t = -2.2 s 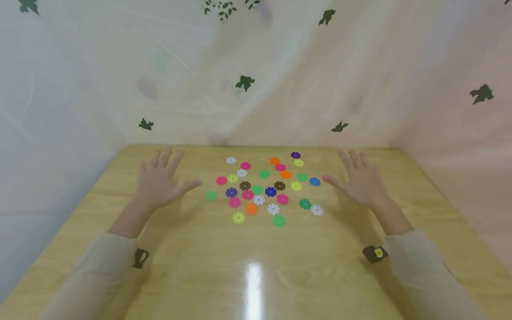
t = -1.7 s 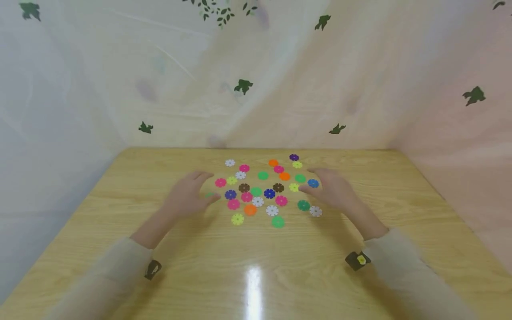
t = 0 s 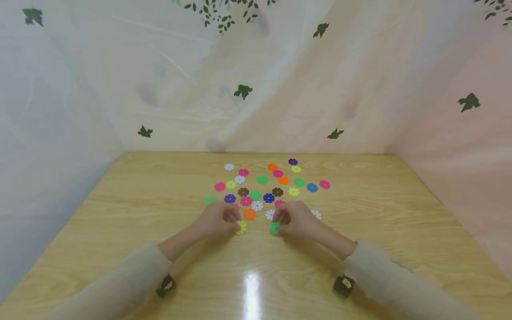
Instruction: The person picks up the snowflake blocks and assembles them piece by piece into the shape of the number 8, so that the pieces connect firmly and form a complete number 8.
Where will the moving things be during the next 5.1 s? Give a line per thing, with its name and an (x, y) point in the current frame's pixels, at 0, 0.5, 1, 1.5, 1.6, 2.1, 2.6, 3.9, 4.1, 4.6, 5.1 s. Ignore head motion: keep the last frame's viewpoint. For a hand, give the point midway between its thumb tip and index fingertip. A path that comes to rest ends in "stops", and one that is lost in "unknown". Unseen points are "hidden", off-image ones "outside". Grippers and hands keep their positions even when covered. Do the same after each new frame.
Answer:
yellow snowflake block: (242, 228) (247, 223) (250, 218) (252, 217) (252, 217) (252, 212) (250, 213) (245, 215) (245, 217) (245, 219) (246, 222)
light green snowflake block: (275, 228) (267, 223) (262, 213) (260, 213) (260, 212) (257, 207) (256, 207) (252, 209) (252, 210) (252, 213) (254, 216)
left hand: (241, 226) (246, 220) (249, 215) (252, 213) (252, 212) (252, 207) (250, 209) (245, 210) (246, 211) (246, 212) (248, 215)
right hand: (275, 228) (268, 220) (265, 212) (263, 210) (262, 210) (262, 205) (260, 206) (270, 218) (270, 219) (268, 208) (265, 210)

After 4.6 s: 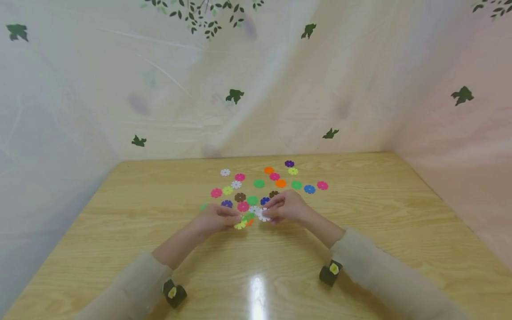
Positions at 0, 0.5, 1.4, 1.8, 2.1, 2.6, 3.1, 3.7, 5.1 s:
yellow snowflake block: (241, 225) (242, 228) (242, 222) (246, 223) (248, 223) (250, 235) (247, 240) (231, 239) (232, 243)
light green snowflake block: (248, 218) (250, 221) (248, 214) (251, 214) (253, 214) (252, 225) (248, 230) (233, 229) (234, 233)
white snowflake block: (264, 216) (261, 218) (257, 210) (257, 209) (256, 208) (253, 215) (248, 219) (233, 219) (237, 222)
right hand: (264, 213) (261, 214) (262, 206) (263, 206) (263, 205) (257, 211) (252, 214) stops

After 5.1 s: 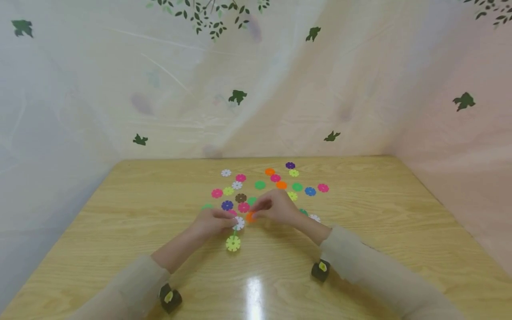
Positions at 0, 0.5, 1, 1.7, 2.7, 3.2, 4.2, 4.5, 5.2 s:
dark green snowflake block: (303, 212) (303, 212) (303, 212) hidden (300, 216) (283, 211) (263, 213) stops
right hand: (252, 214) (251, 215) (251, 214) (254, 212) (300, 217) (284, 211) (264, 208) (263, 210) (261, 213)

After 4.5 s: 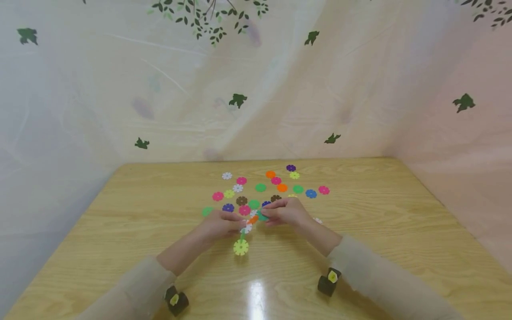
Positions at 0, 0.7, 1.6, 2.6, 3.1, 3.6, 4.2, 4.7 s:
yellow snowflake block: (241, 247) (239, 248) (239, 248) (239, 248) (238, 250) (241, 245) (248, 244) (267, 256)
light green snowflake block: (243, 236) (242, 237) (242, 237) (242, 238) (243, 240) (243, 235) (248, 233) (261, 247)
white snowflake block: (246, 228) (246, 229) (246, 229) (247, 229) (247, 232) (247, 226) (248, 224) (254, 238)

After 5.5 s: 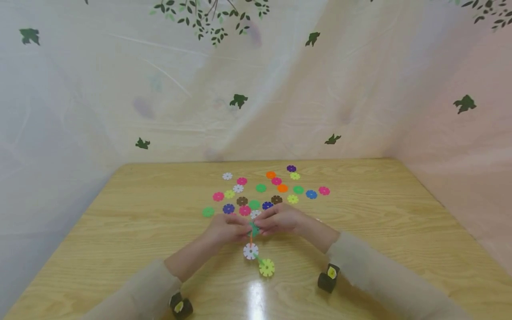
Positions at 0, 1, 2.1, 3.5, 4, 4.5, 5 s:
yellow snowflake block: (266, 268) (263, 259) (262, 259) (268, 255) (271, 260) (267, 259) (266, 259)
white snowflake block: hidden (314, 223) (266, 215) (253, 215) (253, 218) (250, 219) (250, 220)
right hand: (257, 223) (315, 225) (268, 213) (255, 214) (257, 216) (278, 210) (279, 219)

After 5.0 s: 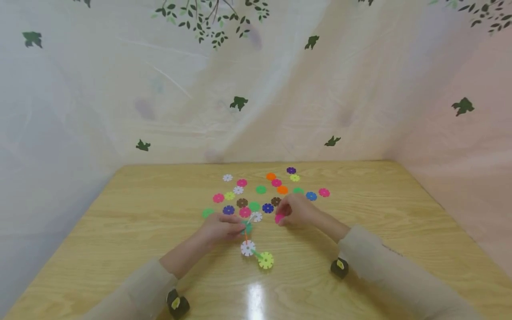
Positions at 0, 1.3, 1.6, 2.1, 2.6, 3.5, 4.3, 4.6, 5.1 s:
yellow snowflake block: (266, 260) (264, 263) (259, 267) (257, 269) (274, 260) (284, 261) (281, 262) stops
light green snowflake block: (257, 254) (256, 257) (252, 260) (250, 260) (265, 254) (274, 260) (271, 263) stops
white snowflake block: (248, 248) (247, 249) (244, 252) (244, 250) (256, 248) (265, 259) (260, 263) stops
orange snowflake block: (248, 237) (246, 239) (245, 240) (246, 239) (254, 237) (257, 251) (253, 255) stops
dark green snowflake block: (248, 228) (249, 229) (249, 230) (250, 231) (253, 227) (251, 242) (246, 248) stops
white snowflake block: (250, 221) (251, 222) (252, 222) (254, 223) (257, 218) (251, 230) (246, 236) stops
pink snowflake block: (279, 218) (264, 216) (263, 219) (264, 222) (262, 212) (253, 221) (247, 226) stops
right hand: (278, 220) (263, 211) (262, 214) (262, 218) (266, 206) (255, 218) (258, 213) (257, 221) (259, 225)

